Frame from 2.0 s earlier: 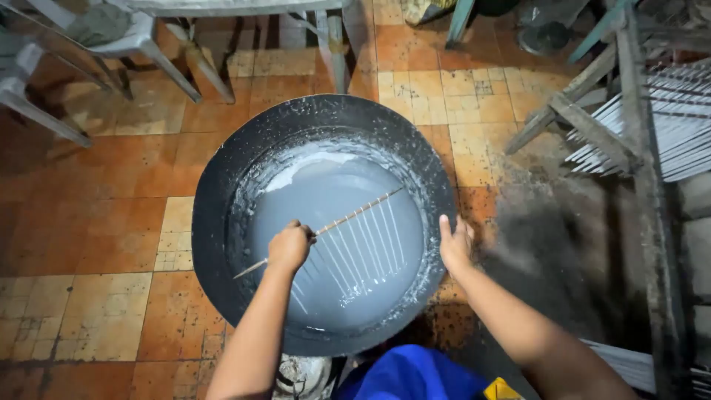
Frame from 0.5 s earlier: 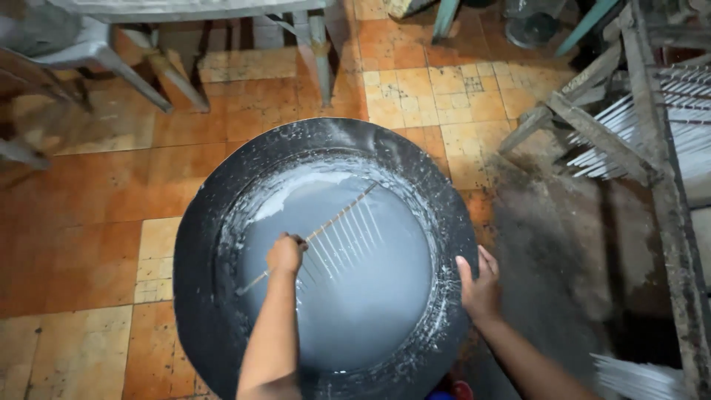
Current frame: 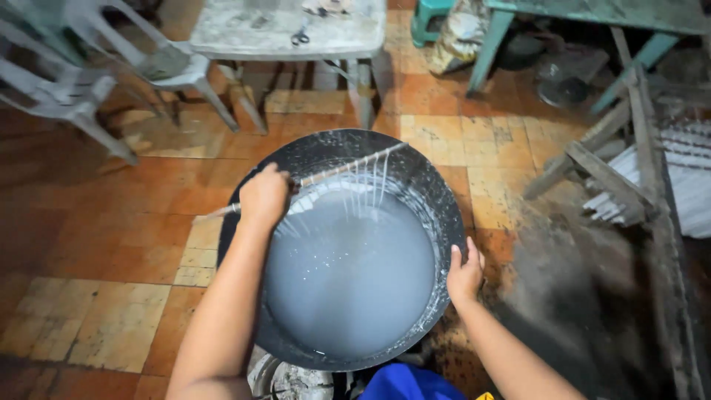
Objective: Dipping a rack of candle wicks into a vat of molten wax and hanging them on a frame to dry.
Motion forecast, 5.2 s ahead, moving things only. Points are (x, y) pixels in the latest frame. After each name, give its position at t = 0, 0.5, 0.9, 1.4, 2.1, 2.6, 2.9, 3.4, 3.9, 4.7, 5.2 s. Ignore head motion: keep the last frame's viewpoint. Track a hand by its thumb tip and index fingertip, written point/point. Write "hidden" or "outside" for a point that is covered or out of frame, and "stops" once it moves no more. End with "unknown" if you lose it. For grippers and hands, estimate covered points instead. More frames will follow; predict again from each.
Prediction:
wooden rod with hanging wax-coated wicks: (302, 182) (269, 131) (257, 135) (311, 232) (332, 246) (331, 248) (328, 238) (321, 214) (314, 180) (285, 195) (286, 194)
left hand: (292, 185)/(287, 186) (243, 143)/(242, 139) (236, 152)/(233, 145) (292, 244)/(290, 243) (328, 251)/(325, 251) (328, 250)/(328, 252) (325, 242)/(323, 242) (308, 226)/(306, 223) (289, 200)/(295, 190) (215, 231)/(208, 224) (222, 232)/(221, 221)
right hand: (455, 248)/(470, 236) (453, 244)/(466, 234) (457, 245)/(463, 234) (456, 252)/(464, 238) (468, 262)/(475, 243) (468, 257)/(479, 242) (465, 254)/(474, 236) (434, 217)/(447, 192) (371, 173)/(366, 155) (379, 163)/(377, 148) (378, 162)/(379, 149)

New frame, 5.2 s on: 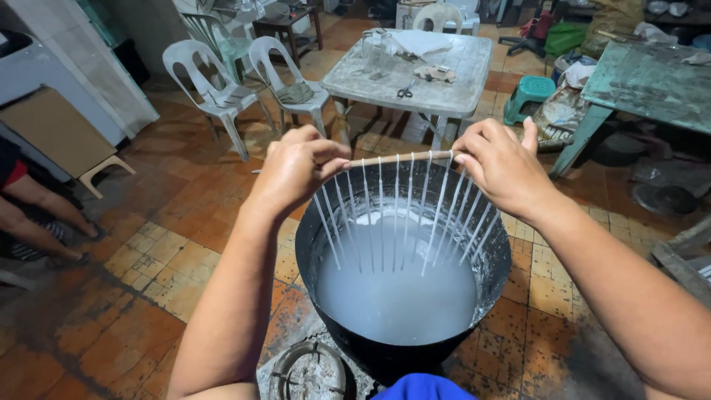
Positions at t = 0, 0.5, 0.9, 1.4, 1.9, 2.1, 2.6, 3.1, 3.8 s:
wooden rod with hanging wax-coated wicks: (389, 159) (389, 156) (398, 157) (417, 149) (433, 128) (436, 129) (431, 151) (419, 198) (390, 263)
left hand: (345, 165)/(346, 159) (316, 163)/(317, 156) (312, 170)/(313, 156) (357, 227)/(355, 192) (373, 275)/(370, 248) (372, 286)/(373, 265) (347, 193)/(346, 196) (379, 207)/(380, 202) (380, 267)/(378, 264)
right hand: (458, 158)/(460, 151) (464, 152)/(465, 148) (467, 155)/(470, 151) (477, 150)/(478, 149) (495, 130)/(493, 126) (498, 131)/(495, 125) (477, 154)/(480, 156) (454, 202)/(456, 197) (487, 295)/(511, 293)

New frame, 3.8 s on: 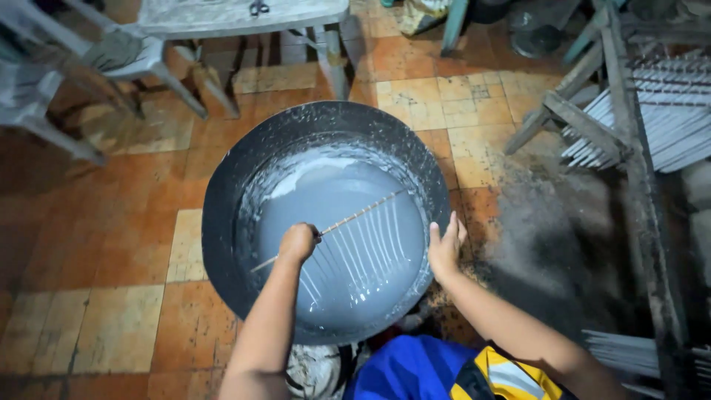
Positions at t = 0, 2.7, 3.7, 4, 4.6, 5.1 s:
wooden rod with hanging wax-coated wicks: (329, 230) (376, 285) outside outside outside outside
left hand: (320, 239)/(317, 237) (341, 311)/(318, 282) outside outside outside outside
right hand: (434, 225)/(455, 212) outside outside outside outside unknown

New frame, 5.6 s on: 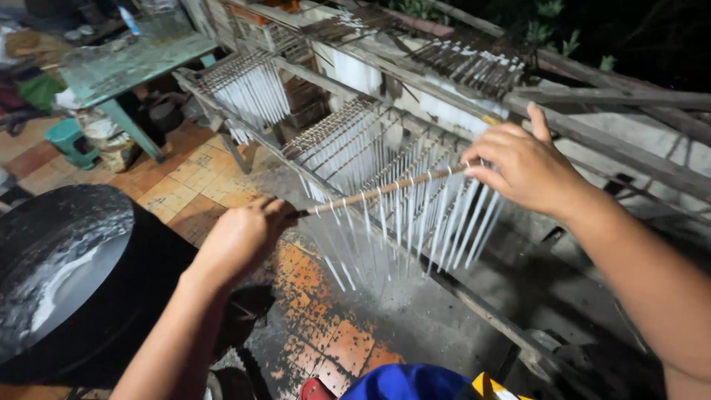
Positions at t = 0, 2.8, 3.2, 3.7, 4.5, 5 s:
wooden rod with hanging wax-coated wicks: hidden (378, 161) (377, 160) (379, 157) (383, 155) (362, 81)
left hand: (294, 223)/(288, 217) (353, 187)/(350, 191) (352, 187)/(349, 190) (352, 187)/(349, 190) (359, 192)/(356, 195) (296, 122)/(292, 131)
right hand: (468, 180)/(465, 162) (483, 359)/(495, 340) (493, 329)/(507, 314) (486, 329)/(490, 311) (485, 341)/(508, 321) (490, 327)/(525, 309)

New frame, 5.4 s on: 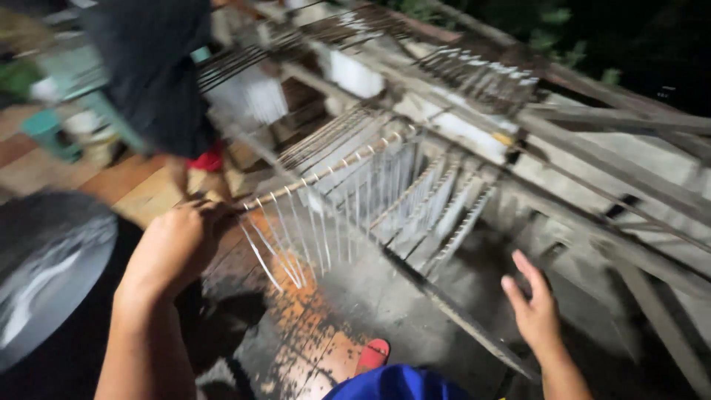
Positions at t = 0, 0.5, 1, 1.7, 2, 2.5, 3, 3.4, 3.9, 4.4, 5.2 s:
wooden rod with hanging wax-coated wicks: (317, 178) (316, 283) (227, 292) (104, 312) (61, 328) (50, 328) (62, 312) (58, 316) (61, 323) (57, 328) (61, 336)
left hand: (236, 227)/(227, 217) (185, 387)/(186, 376) outside outside outside outside outside outside outside outside outside
right hand: (507, 281)/(518, 255) (442, 190)/(423, 193) (342, 191)/(342, 197) (189, 242)/(194, 241) (145, 248)/(152, 248) (124, 238)/(130, 236) (126, 222)/(137, 224) (124, 226)/(134, 228) (125, 233)/(131, 234) (127, 238)/(134, 239) (137, 250)/(142, 250)

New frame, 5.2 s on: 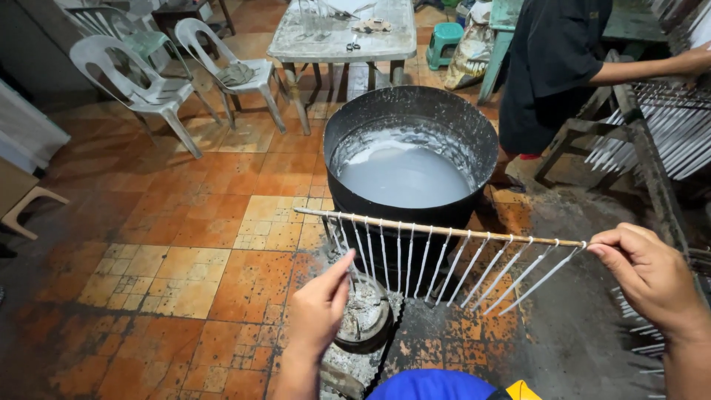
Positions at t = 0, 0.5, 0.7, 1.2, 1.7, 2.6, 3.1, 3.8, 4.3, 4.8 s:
wooden rod with hanging wax-coated wicks: (448, 231) (438, 236) (438, 236) (445, 226) (481, 202) (420, 39) (411, 143) (397, 182) stops
left hand: (349, 280)/(355, 259) (364, 257)/(377, 223) (359, 253)/(364, 221) (361, 226)/(364, 209) (425, 205)/(427, 202) (397, 50)/(392, 47) (392, 153)/(387, 152) (386, 186)/(382, 188) stops
right hand: (595, 249)/(591, 249) (582, 253)/(578, 256) (581, 252)/(577, 256) (583, 247)/(581, 251) (631, 217)/(628, 195) (594, 221)/(594, 206) (492, 163)/(508, 159) (493, 181)/(508, 170) stops

